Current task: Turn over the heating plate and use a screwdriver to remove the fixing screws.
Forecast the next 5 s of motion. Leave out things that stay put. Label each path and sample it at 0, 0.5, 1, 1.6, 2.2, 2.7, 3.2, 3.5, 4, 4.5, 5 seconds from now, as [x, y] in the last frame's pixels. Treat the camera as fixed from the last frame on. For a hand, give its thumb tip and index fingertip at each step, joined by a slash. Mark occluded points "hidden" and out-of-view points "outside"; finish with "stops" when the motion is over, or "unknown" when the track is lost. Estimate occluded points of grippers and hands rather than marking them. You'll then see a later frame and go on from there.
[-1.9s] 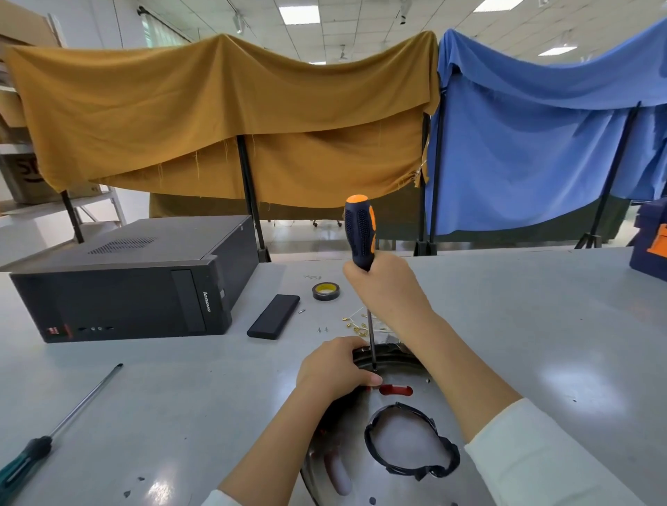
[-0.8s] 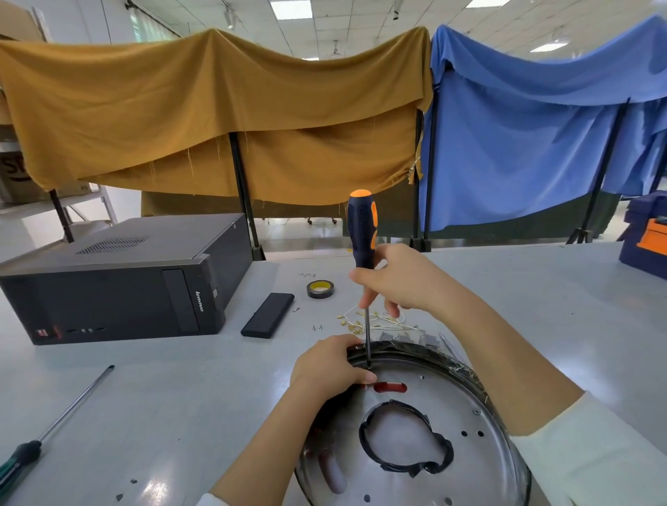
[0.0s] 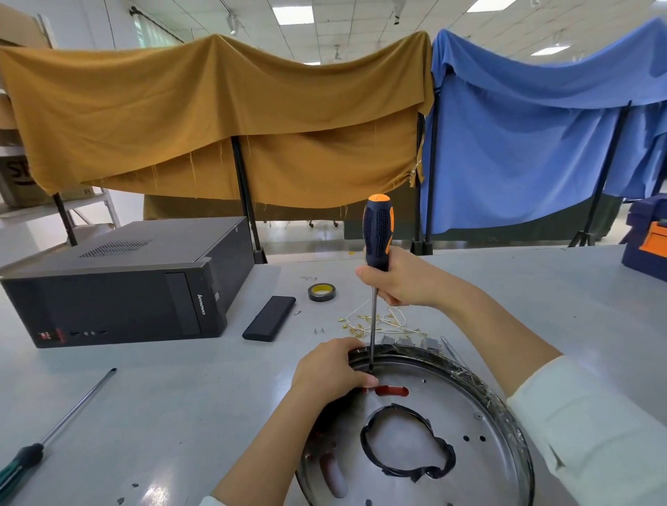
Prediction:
right hand: [354, 271]/[377, 278] [352, 256]/[371, 264] [360, 237]/[373, 249] [346, 234]/[362, 246] [344, 247]/[365, 249] [351, 232]/[367, 245] [355, 233]/[370, 246] [340, 245]/[357, 254] [334, 257]/[360, 263] [326, 269]/[359, 271] [332, 262]/[366, 267]

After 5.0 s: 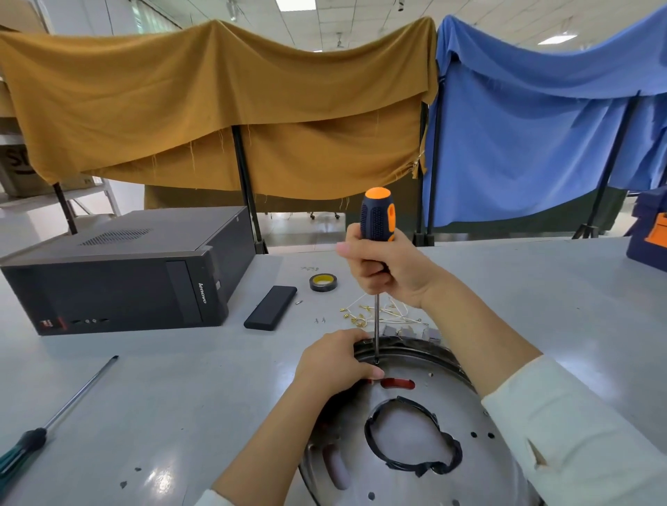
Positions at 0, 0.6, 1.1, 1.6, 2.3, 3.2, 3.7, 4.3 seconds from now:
right hand: [335, 248]/[369, 253] [336, 249]/[362, 250] [340, 240]/[368, 248] [333, 252]/[367, 255] [335, 234]/[354, 240] [338, 232]/[354, 229] [362, 228]/[371, 227] [371, 229]/[365, 232]

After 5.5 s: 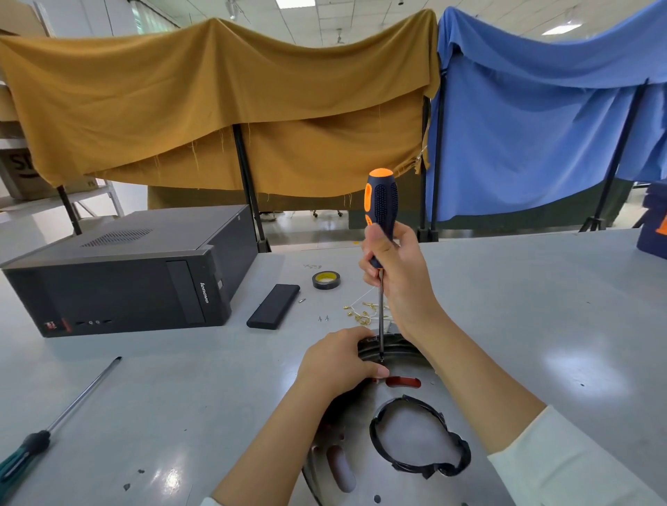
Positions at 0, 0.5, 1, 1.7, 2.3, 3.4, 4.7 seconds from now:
navy and orange screwdriver: [380, 249] [385, 247] [379, 247] [386, 245] [386, 244] [428, 241] [406, 339]
small metal screw: [381, 359] [381, 359] [381, 359] [381, 359] [381, 359] [379, 348] [300, 323]
left hand: [388, 366]/[377, 335] [390, 364]/[377, 336] [388, 365]/[377, 338] [389, 365]/[378, 333] [390, 367]/[374, 333] [387, 350]/[383, 353] [297, 324]/[298, 320]
right hand: [368, 221]/[364, 228] [373, 224]/[375, 230] [376, 228]/[365, 231] [371, 232]/[376, 231] [389, 227]/[364, 224] [395, 227]/[397, 254] [403, 350]/[396, 337]

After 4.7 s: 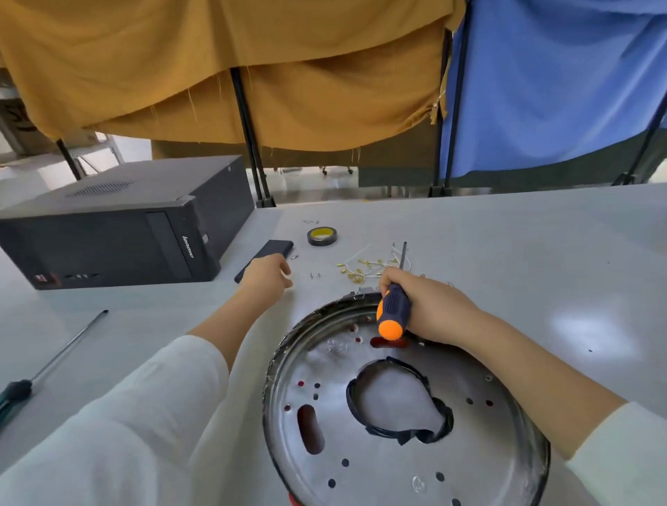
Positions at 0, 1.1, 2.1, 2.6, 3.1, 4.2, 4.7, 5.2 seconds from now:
navy and orange screwdriver: [396, 298] [414, 258] [423, 303] [442, 299] [444, 240] [417, 199] [392, 190] [391, 188]
round metal heating plate: [403, 405] [399, 403] [404, 413] [398, 403] [420, 394] [417, 388] stops
left hand: [285, 281]/[287, 277] [363, 302]/[366, 288] [375, 327]/[361, 284] [327, 312]/[314, 315] [399, 337]/[370, 309] [402, 331]/[376, 286] [401, 331]/[375, 296] [403, 330]/[374, 290]
right hand: [393, 310]/[384, 296] [399, 275]/[399, 256] [423, 318]/[408, 303] [431, 314]/[422, 297] [417, 250]/[424, 228] [396, 188]/[416, 226] [381, 175]/[390, 210] [376, 180]/[390, 207]

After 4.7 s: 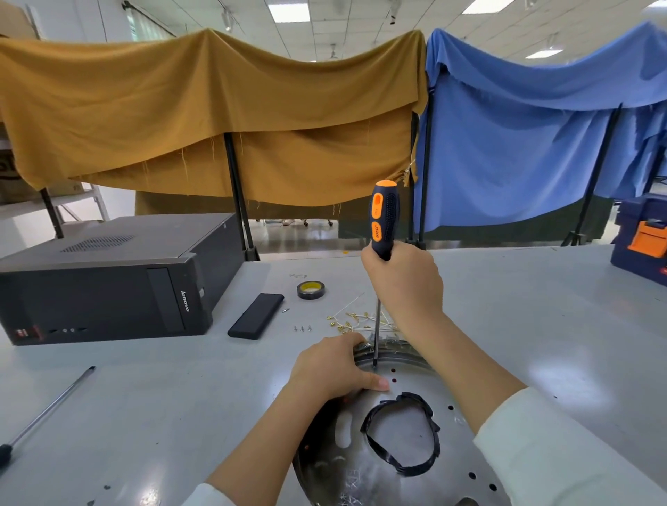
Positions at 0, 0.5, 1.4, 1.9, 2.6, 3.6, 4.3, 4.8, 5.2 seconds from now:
navy and orange screwdriver: [381, 257] [380, 255] [390, 258] [391, 258] [395, 261] [396, 259] [388, 260] [392, 261] [387, 257]
right hand: [372, 245]/[380, 273] [367, 248]/[380, 271] [369, 260]/[379, 276] [373, 258]/[381, 276] [377, 264]/[391, 282] [379, 256]/[390, 277] [363, 272]/[387, 282] [361, 244]/[373, 262] [348, 252]/[377, 268]

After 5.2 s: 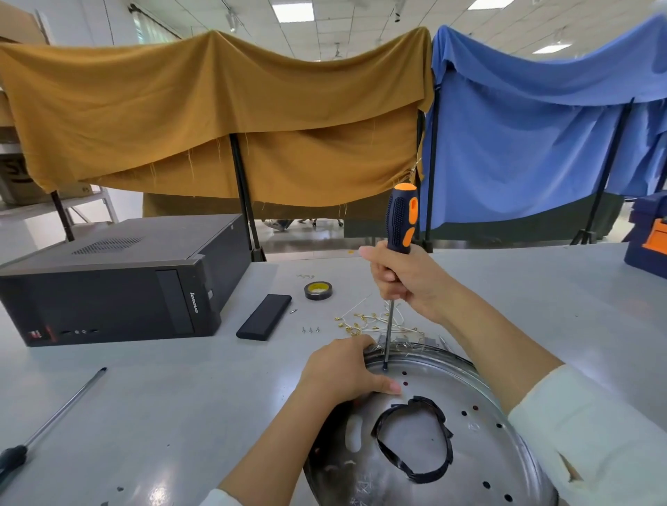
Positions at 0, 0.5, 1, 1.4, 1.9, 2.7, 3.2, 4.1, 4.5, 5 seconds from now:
navy and orange screwdriver: [397, 259] [395, 261] [397, 261] [399, 260] [395, 259] [392, 264] [385, 267] stops
right hand: [358, 254]/[387, 269] [359, 242]/[388, 243] [364, 227]/[384, 233] [374, 216]/[389, 222] [370, 212]/[387, 215] [358, 224]/[376, 235] [365, 209]/[375, 220] [352, 230]/[379, 227] [379, 220]/[369, 220] [388, 220]/[371, 222]

